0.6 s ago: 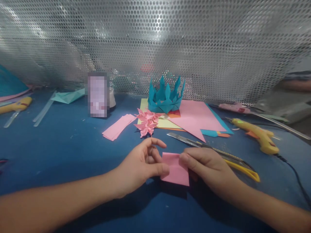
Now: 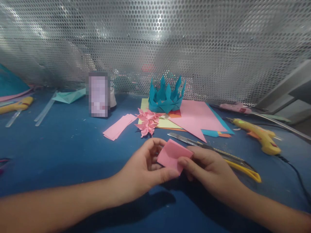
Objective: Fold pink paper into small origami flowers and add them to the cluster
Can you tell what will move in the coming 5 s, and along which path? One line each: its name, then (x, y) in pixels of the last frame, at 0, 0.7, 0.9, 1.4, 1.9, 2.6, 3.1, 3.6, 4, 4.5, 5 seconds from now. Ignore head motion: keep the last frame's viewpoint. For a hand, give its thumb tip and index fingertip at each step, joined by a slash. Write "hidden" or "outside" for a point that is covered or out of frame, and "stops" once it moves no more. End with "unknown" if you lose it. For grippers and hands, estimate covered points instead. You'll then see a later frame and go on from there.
small folded pink paper: (174, 157) (171, 158) (168, 156) (171, 164) (165, 160) (162, 156) (168, 161) (163, 159) (163, 161) (166, 156) (172, 153)
left hand: (178, 169)/(168, 150) (174, 170)/(167, 156) (174, 166)/(167, 155) (176, 161)/(172, 151) (169, 152)/(169, 150) (170, 158)/(168, 154) (176, 164)/(174, 160) (171, 162)/(167, 159) (171, 164)/(170, 162) (177, 167)/(174, 155) (171, 157)/(164, 147)
right hand: (175, 159)/(183, 175) (178, 160)/(184, 153) (177, 159)/(182, 156) (183, 160)/(181, 163) (177, 171)/(165, 169) (171, 168)/(174, 172) (171, 168)/(185, 166) (171, 164)/(180, 164) (172, 163)/(180, 166) (176, 157)/(184, 164) (178, 153)/(185, 159)

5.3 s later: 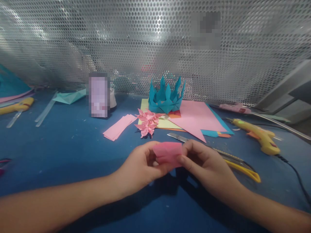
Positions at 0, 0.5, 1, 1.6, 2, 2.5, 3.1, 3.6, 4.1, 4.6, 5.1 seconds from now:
small folded pink paper: (168, 155) (174, 148) (166, 158) (168, 157) (173, 159) (177, 156) (182, 159) (179, 160) (174, 163) (175, 170) (176, 170)
left hand: (178, 167)/(174, 153) (173, 161)/(171, 152) (177, 166)/(173, 152) (175, 168)/(168, 150) (175, 172)/(171, 154) (169, 157)/(161, 149) (174, 164)/(164, 152) (176, 166)/(167, 158) (174, 158)/(169, 156) (169, 158)/(163, 157) (173, 158)/(168, 155)
right hand: (176, 153)/(184, 161) (180, 150)/(186, 157) (174, 160)/(182, 160) (176, 163)/(179, 154) (177, 166)/(177, 158) (175, 164)/(173, 161) (173, 163)/(171, 168) (172, 166)/(171, 172) (175, 162)/(171, 155) (180, 163)/(166, 159) (182, 164)/(171, 167)

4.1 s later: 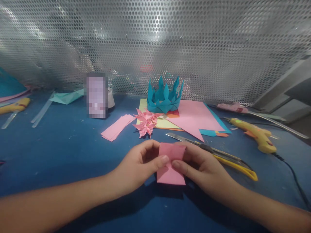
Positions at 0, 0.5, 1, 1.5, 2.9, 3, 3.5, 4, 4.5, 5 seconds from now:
small folded pink paper: (171, 164) (172, 170) (173, 170) (169, 164) (170, 164) (170, 166) (169, 164) stops
left hand: (171, 158)/(166, 156) (166, 158)/(160, 157) (170, 158)/(166, 155) (167, 159)/(161, 152) (169, 162)/(162, 156) (169, 160)/(162, 157) (167, 158)/(159, 157) (164, 157)/(157, 155) (165, 157)/(157, 154) (163, 156)/(152, 150)
right hand: (172, 162)/(169, 155) (177, 164)/(163, 159) (179, 164)/(168, 167) (181, 156)/(168, 152) (172, 158)/(172, 163) (171, 159)/(173, 165) (170, 160)/(171, 165) (170, 159)/(173, 168) (174, 156)/(175, 168) (178, 154)/(176, 163)

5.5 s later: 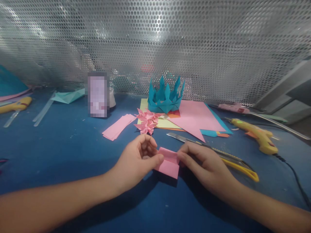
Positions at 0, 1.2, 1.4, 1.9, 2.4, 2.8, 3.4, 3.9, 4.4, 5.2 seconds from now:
small folded pink paper: (168, 162) (171, 165) (170, 161) (169, 155) (177, 159) (175, 161) (176, 165) (176, 173) (177, 164) (177, 158)
left hand: (165, 157)/(155, 150) (170, 155)/(162, 157) (169, 152)/(161, 153) (169, 151)/(168, 148) (175, 160)/(178, 161) (172, 160)/(177, 159) (174, 169)/(179, 167) (180, 173)/(172, 172) (181, 169)/(170, 165) (182, 169)/(171, 165)
right hand: (179, 152)/(183, 164) (176, 160)/(175, 157) (176, 162)/(179, 151) (176, 159)/(174, 159) (175, 160)/(179, 157) (175, 159)/(177, 163) (176, 159)/(179, 164) (177, 162)/(180, 171) (175, 164)/(177, 177) (176, 167)/(177, 181)

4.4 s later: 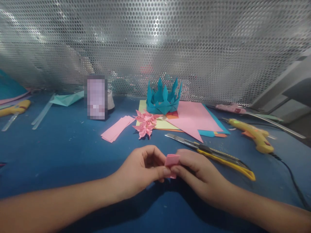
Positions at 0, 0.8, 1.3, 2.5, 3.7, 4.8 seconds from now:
small folded pink paper: (172, 164) (172, 159) (170, 159) (170, 161) (172, 160) (163, 159)
left hand: (176, 170)/(166, 166) (176, 169)/(167, 166) (174, 165)/(163, 170) (164, 146)/(160, 159) (166, 171)/(166, 155) (162, 155)/(158, 151)
right hand: (171, 165)/(172, 177) (171, 167)/(172, 181) (170, 169)/(169, 182) (179, 156)/(184, 171) (184, 157)/(184, 144) (179, 165)/(167, 151)

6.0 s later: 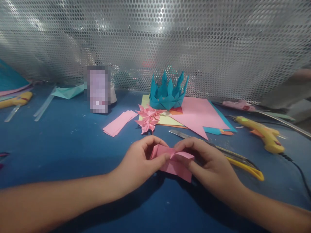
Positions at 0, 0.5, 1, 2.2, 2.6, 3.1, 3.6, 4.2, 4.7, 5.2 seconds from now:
small folded pink paper: (173, 162) (176, 163) (175, 164) (174, 166) (176, 168) (166, 153) (161, 150) (162, 150) (159, 151) (158, 152)
left hand: (172, 154)/(167, 150) (174, 157)/(171, 154) (171, 159)/(169, 156) (168, 165)/(166, 155) (171, 166)/(167, 159) (163, 147)/(155, 141) (160, 144)/(155, 141) (161, 145)/(156, 141) (159, 144)/(153, 138) (164, 149)/(157, 143)
right hand: (180, 154)/(176, 155) (179, 153)/(180, 155) (179, 155)/(179, 157) (185, 162)/(179, 147) (188, 161)/(184, 152) (181, 157)/(181, 149) (180, 153)/(172, 150) (178, 152)/(178, 155) (178, 159)/(170, 163) (179, 158)/(169, 164)

